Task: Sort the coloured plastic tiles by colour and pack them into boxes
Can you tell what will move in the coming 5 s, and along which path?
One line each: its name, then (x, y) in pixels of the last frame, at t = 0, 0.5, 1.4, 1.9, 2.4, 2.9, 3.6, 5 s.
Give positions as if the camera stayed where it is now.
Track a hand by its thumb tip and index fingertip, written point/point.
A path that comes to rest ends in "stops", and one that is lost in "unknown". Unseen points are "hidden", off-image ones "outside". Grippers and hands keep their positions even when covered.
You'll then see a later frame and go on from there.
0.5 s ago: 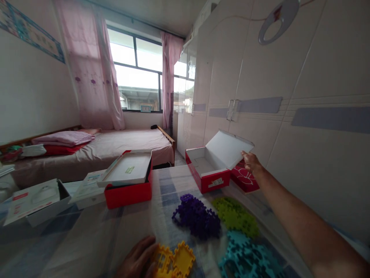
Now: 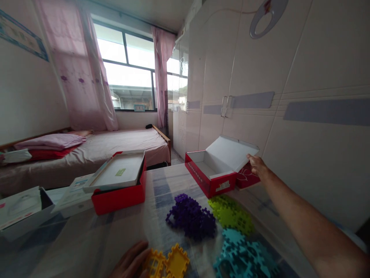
bunch of lime green tiles: (235, 218) (235, 218) (229, 208) (235, 186) (208, 174) stops
small bunch of lime green tiles: (220, 206) (220, 206) (220, 206) (220, 206) (220, 206) (217, 208) (221, 191) (212, 173)

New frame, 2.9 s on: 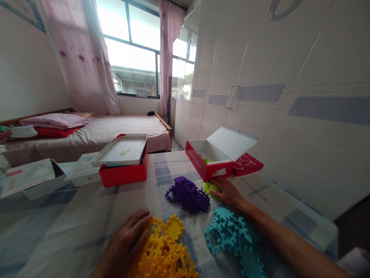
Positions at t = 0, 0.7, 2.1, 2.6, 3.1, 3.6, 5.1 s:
red shoebox with hinged lid: (213, 158) (213, 158) (213, 158) (211, 158) (206, 156) (207, 157) (204, 158)
small bunch of lime green tiles: (212, 188) (218, 174) (210, 159) (210, 159) hidden hidden hidden
left hand: (147, 231)/(152, 219) (147, 231)/(152, 219) (146, 228)/(153, 219) (147, 229)/(152, 218) (147, 230)/(152, 219) (147, 230)/(152, 219) (142, 225)/(149, 214)
right hand: (211, 191)/(209, 182) (214, 176)/(218, 171) (240, 167)/(246, 164) (235, 136)/(236, 138) (207, 156)/(208, 144) (206, 157)/(205, 153) (146, 169)/(143, 167)

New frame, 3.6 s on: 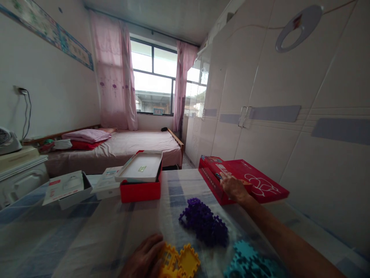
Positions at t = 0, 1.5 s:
left hand: (161, 260)/(166, 246) (156, 252)/(163, 239)
right hand: (222, 179)/(220, 174) (162, 188)/(159, 185)

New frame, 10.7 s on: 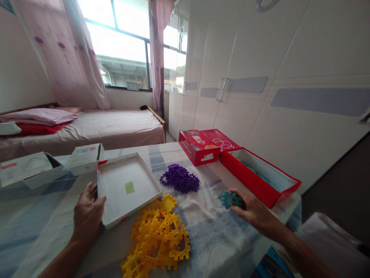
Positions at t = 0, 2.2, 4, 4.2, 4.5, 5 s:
white box lid with red and teal pattern: (128, 187) hidden (254, 166) stops
small white box base: (86, 167) (86, 167) (86, 167) (86, 167) (88, 160) (92, 161)
left hand: (107, 193)/(93, 182) (113, 190)/(117, 186) (116, 191)/(121, 184) (110, 176)/(106, 168) (100, 156)/(75, 151) (103, 158)/(87, 151)

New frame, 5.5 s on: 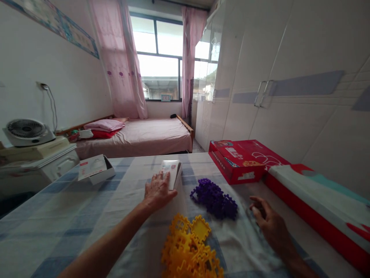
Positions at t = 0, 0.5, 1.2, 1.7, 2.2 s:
small white box base: (173, 181) (182, 192) (182, 189) (187, 188) (189, 187)
small flat white lid: (168, 173) (168, 180) (148, 199) stops
bunch of purple tiles: (214, 198) (214, 198) (214, 198) (210, 188) (220, 185)
left hand: (174, 189)/(169, 172) (170, 195)/(170, 175) (165, 203)/(163, 209) (182, 195)/(180, 187) (185, 202)/(186, 199)
right hand: (254, 207)/(251, 199) (255, 210)/(249, 200) (235, 202)/(232, 188) (208, 200)/(208, 183) (223, 184)/(226, 172)

